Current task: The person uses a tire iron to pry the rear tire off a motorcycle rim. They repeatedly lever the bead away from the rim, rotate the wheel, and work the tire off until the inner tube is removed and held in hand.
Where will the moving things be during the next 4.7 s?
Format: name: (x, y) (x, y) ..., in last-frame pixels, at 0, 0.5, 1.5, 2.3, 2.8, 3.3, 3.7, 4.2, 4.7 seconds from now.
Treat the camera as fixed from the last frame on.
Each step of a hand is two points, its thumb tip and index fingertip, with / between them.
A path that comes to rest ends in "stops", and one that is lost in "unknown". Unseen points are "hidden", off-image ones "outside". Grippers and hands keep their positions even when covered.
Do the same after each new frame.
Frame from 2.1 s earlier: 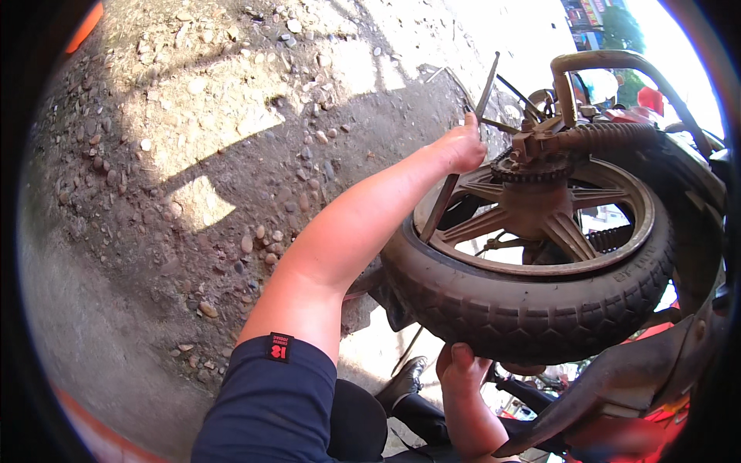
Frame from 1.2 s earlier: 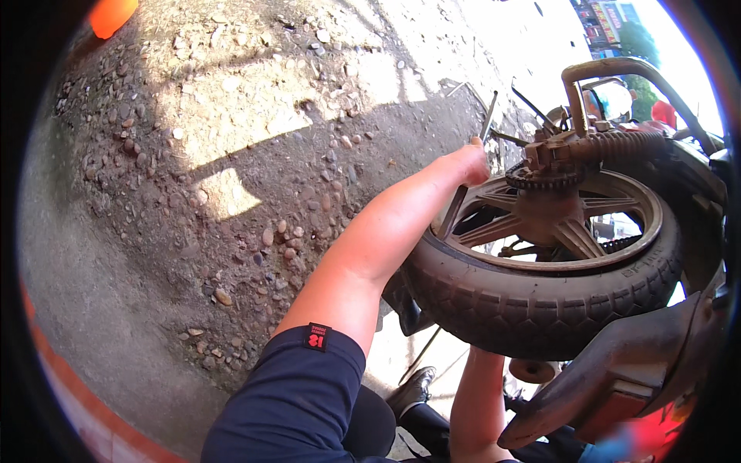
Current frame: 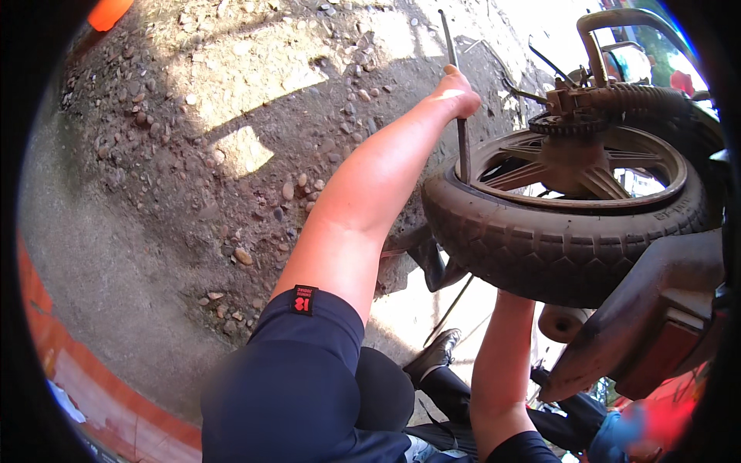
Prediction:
long steel tire iron: (459, 95) (417, 99) (295, 230) (288, 260) stops
motorcycle wheel with black tire: (567, 191) (566, 191) (603, 227) (634, 228) (621, 222) (598, 206) (597, 197) (605, 195) (588, 183)
left hand: (469, 97)/(443, 74) (425, 88)/(395, 80) (308, 263)/(301, 241) (456, 232)/(456, 207) (498, 240)/(502, 230) (453, 219)/(456, 207) (438, 222)/(447, 206) (470, 234)/(471, 217) (480, 238)/(487, 221)
right hand: (516, 233)/(527, 208) (468, 277)/(499, 252) (433, 250)/(468, 206) (489, 242)/(492, 210) (436, 202)/(449, 178) (430, 234)/(439, 199) (445, 252)/(437, 217) (431, 242)/(423, 214) (423, 224)/(412, 198)

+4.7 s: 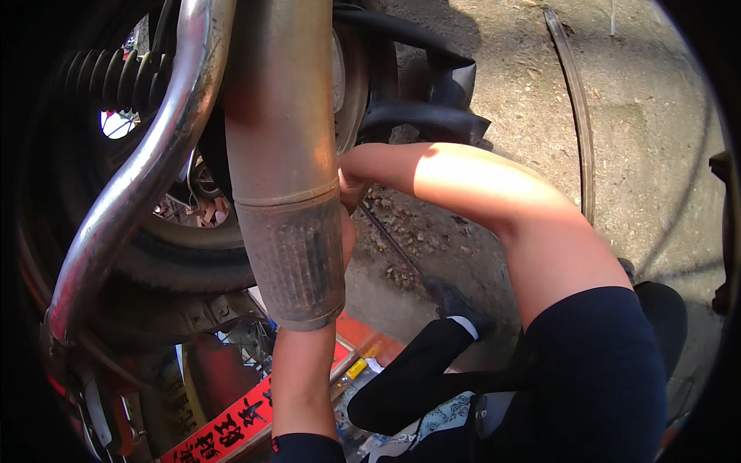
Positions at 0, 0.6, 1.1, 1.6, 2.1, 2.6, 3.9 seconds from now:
black rubber inner tube: (428, 118) (428, 118) (428, 118) (415, 196) (460, 234) (363, 330) (342, 373)
motorcycle wheel with black tire: (220, 127) (218, 145) (215, 136) (173, 177) stops
left hand: (328, 207)/(319, 195) (334, 225)/(320, 209) (345, 229)/(330, 214) (387, 251)/(372, 225) (413, 198)/(418, 186) (348, 297)/(345, 282) (293, 429)/(306, 410)
right hand: (332, 217)/(317, 214) (332, 218)/(316, 219) (362, 163)/(352, 149) (481, 211)/(486, 204) (539, 286)/(538, 259) (455, 302)/(423, 249) (478, 128)/(482, 149)

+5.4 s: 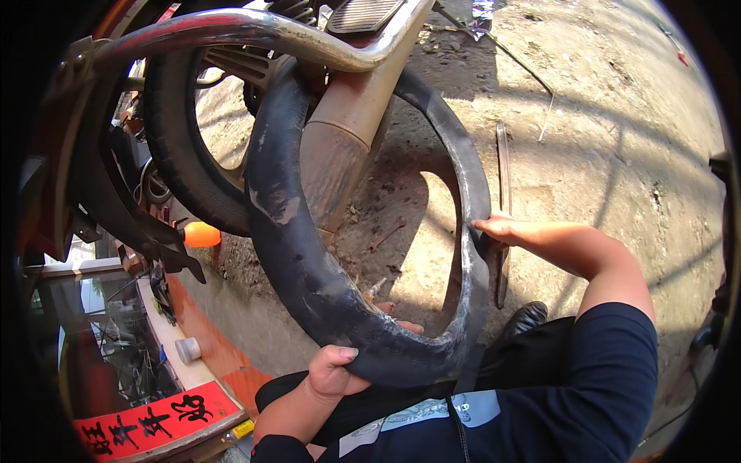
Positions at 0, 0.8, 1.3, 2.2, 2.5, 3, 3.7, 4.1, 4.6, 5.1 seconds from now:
black rubber inner tube: (353, 330) (322, 298) (337, 274) (318, 265) (310, 263) (303, 271) (289, 274) (292, 271) (294, 267) (299, 270)
small metal valve key: hidden hidden hidden hidden hidden hidden hidden hidden (406, 257) (375, 275)
tiny valve core: hidden hidden hidden (382, 244) (362, 274) (353, 274) hidden hidden hidden hidden
left hand: (351, 351)/(392, 304) (335, 329)/(336, 306) (365, 308)/(366, 290) (358, 298)/(346, 270) (348, 299)/(348, 271) (346, 306)/(342, 268) (308, 316)/(325, 297) (322, 316)/(333, 289) (331, 314)/(338, 276) (336, 312)/(344, 279)
right hand: (473, 224)/(485, 232) (445, 277)/(444, 278) (399, 287)/(397, 282) (385, 247)/(389, 247) (371, 254)/(373, 257) (361, 266)/(366, 269) (403, 266)/(396, 263) (398, 273)/(400, 268) (399, 250)/(406, 250) (387, 272)/(384, 265)

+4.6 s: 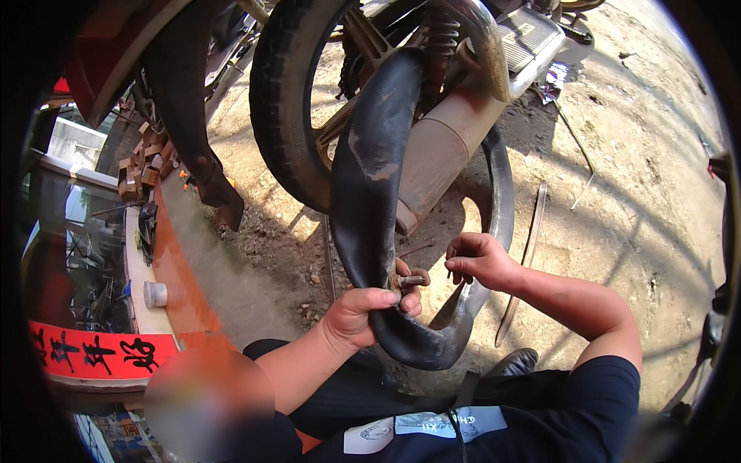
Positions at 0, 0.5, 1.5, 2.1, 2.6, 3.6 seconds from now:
left hand: (389, 301)/(408, 265) (397, 299)/(415, 269) (404, 297)/(417, 264) stops
right hand: (445, 263)/(451, 265) (467, 272)/(462, 266) (463, 265)/(469, 260) (457, 273)/(465, 257) (452, 282)/(449, 263) (448, 260)/(438, 255)

